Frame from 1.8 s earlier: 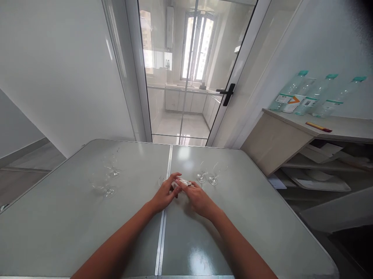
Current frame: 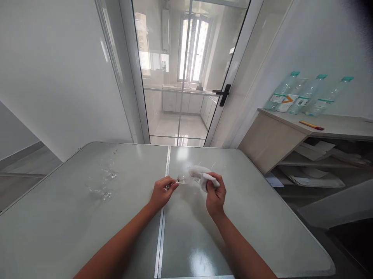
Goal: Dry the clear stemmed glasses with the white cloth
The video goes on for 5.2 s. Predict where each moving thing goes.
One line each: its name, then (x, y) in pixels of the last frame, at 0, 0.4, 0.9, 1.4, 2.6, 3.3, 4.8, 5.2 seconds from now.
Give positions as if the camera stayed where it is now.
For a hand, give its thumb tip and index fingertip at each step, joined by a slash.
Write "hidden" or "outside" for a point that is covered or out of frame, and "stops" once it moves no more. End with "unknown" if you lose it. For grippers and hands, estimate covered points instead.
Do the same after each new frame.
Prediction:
white cloth: (204, 178) (194, 185) (202, 189) (192, 187) (193, 182) (181, 197) (178, 193) (177, 195)
clear stemmed glass: (184, 181) (184, 184) (191, 202) (185, 176) (187, 183) (176, 182) (168, 179) (163, 178)
left hand: (179, 184)/(177, 188) (180, 190)/(176, 198) (182, 204)/(179, 207) (178, 185)/(177, 192) (182, 188)/(179, 192) (175, 182)/(180, 173) (168, 185)/(167, 168) (161, 186)/(160, 165)
right hand: (209, 179)/(205, 177) (205, 178)/(192, 175) (205, 177)/(190, 182) (194, 187)/(195, 171) (200, 173)/(192, 171) (179, 190)/(176, 180) (179, 198)/(175, 192) (181, 186)/(177, 186)

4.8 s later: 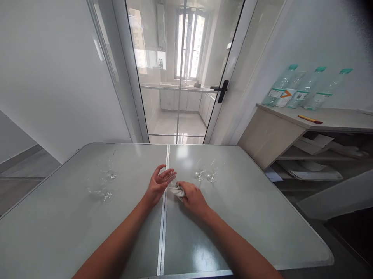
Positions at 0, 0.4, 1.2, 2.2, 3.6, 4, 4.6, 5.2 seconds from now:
white cloth: (178, 191) (176, 194) (188, 186) (190, 190) (238, 174) (230, 177) (224, 181) (209, 196)
clear stemmed glass: (167, 178) (161, 177) (172, 180) (169, 176) (238, 165) (227, 171) (223, 170) (222, 170)
left hand: (167, 184)/(166, 167) (160, 186)/(158, 165) (169, 189)/(169, 171) (166, 180)/(165, 166) (172, 180)/(174, 178) (171, 178)/(173, 178) (173, 179)/(175, 181) (173, 180)/(175, 182)
right hand: (179, 196)/(175, 191) (180, 184)/(177, 184) (186, 181)/(187, 175) (190, 192)/(182, 183) (233, 164)/(233, 171) (225, 170)/(226, 175) (220, 174)/(222, 174) (201, 188)/(197, 185)

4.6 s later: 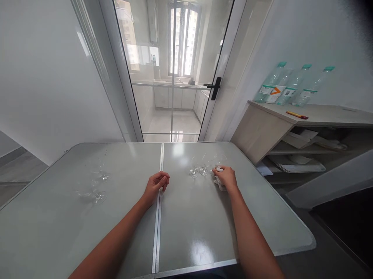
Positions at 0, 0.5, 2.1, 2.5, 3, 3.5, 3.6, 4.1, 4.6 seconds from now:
white cloth: (219, 177) (204, 193) (196, 185) (188, 188) (179, 192) (187, 190) (187, 190) (192, 184) (186, 191)
clear stemmed glass: (93, 195) (93, 195) (93, 195) (93, 195) (89, 192) (163, 172) (165, 172) (160, 173) (163, 174)
right hand: (215, 170)/(217, 170) (196, 185)/(191, 182) (191, 184)/(187, 179) (189, 179)/(181, 181) (184, 180)/(179, 181) (188, 176)/(186, 184) (190, 174)/(186, 180) (191, 174)/(195, 182) (194, 174)/(198, 188)

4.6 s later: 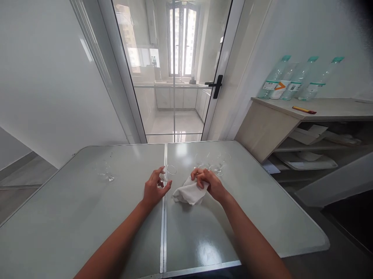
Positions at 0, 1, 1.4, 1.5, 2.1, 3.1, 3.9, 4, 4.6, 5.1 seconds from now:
white cloth: (191, 191) (197, 174) (183, 189) (183, 187) (188, 179) (185, 186) (185, 187) (185, 185) (185, 187) (188, 188)
clear stemmed glass: (167, 174) (173, 182) (179, 190) (179, 189) (180, 182) (180, 187) (181, 188) (180, 192) (179, 187) (182, 190)
left hand: (169, 181)/(165, 169) (174, 187)/(174, 173) (178, 196)/(181, 180) (179, 196)/(180, 180) (175, 189)/(177, 177) (177, 192)/(179, 183) (178, 192)/(180, 187) (176, 192)/(179, 190) (177, 194)/(178, 184) (178, 196)/(177, 189)
right hand: (198, 174)/(202, 187) (200, 169)/(198, 167) (183, 198)/(178, 174) (186, 198)/(177, 175) (185, 182)/(185, 169) (190, 186)/(180, 175) (188, 186)/(179, 175) (184, 201)/(175, 186) (189, 181)/(183, 175) (197, 176)/(187, 175)

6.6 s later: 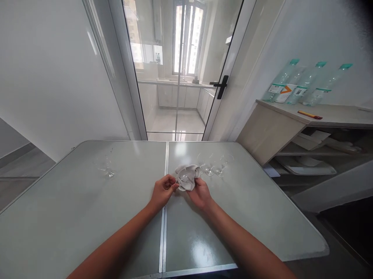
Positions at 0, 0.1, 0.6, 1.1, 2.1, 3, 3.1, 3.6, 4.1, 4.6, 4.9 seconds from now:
white cloth: (188, 177) (184, 177) (179, 186) (178, 185) (183, 189) (180, 190) (186, 189) (188, 177) (184, 183) (185, 193) (186, 195)
clear stemmed glass: (182, 178) (180, 179) (176, 178) (174, 175) (171, 184) (171, 185) (174, 188) (169, 179) (172, 181) (173, 181) (183, 187)
left hand: (179, 184)/(175, 185) (178, 182)/(175, 186) (175, 183)/(175, 190) (175, 180)/(171, 173) (178, 189)/(170, 175) (177, 190)/(171, 176) (178, 191)/(173, 178) (176, 184)/(165, 168) (176, 185)/(168, 170) (178, 187)/(171, 170) (184, 195)/(180, 173)
right hand: (192, 171)/(183, 174) (189, 173)/(182, 177) (178, 184)/(174, 183) (177, 185)/(172, 185) (180, 182)/(181, 178) (180, 183)/(180, 182) (179, 185)/(183, 182) (186, 179)/(184, 173) (183, 183)/(183, 185) (178, 189)/(179, 185) (183, 191)/(182, 193)

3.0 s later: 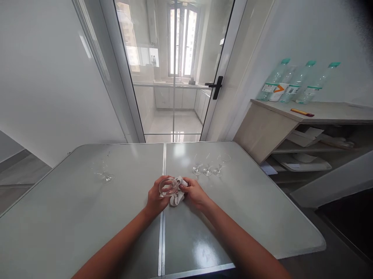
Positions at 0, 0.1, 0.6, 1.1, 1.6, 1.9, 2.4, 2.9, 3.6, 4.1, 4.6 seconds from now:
white cloth: (178, 192) (184, 191) (186, 179) (182, 185) (183, 195) (184, 197) (223, 191) (224, 189) (228, 203) (193, 191) (193, 191)
clear stemmed glass: (168, 188) (171, 190) (166, 182) (169, 183) (171, 183) (180, 189) (213, 175) stops
left hand: (175, 192)/(168, 179) (176, 194)/(170, 180) (173, 186)/(162, 171) (174, 187)/(165, 172) (176, 189)/(168, 172) (182, 197)/(177, 175) (178, 190)/(179, 186) (180, 191)/(180, 189) (150, 177)/(151, 178) (76, 169)/(67, 169) (115, 165)/(96, 164)
right hand: (177, 185)/(178, 184) (177, 187)/(181, 184) (183, 181)/(181, 175) (181, 185)/(181, 187) (176, 191)/(177, 188) (181, 193)/(180, 195) (210, 183)/(210, 184) (212, 181)/(212, 179) (210, 196)/(220, 198) (192, 199)/(186, 186) (190, 178)/(188, 180)

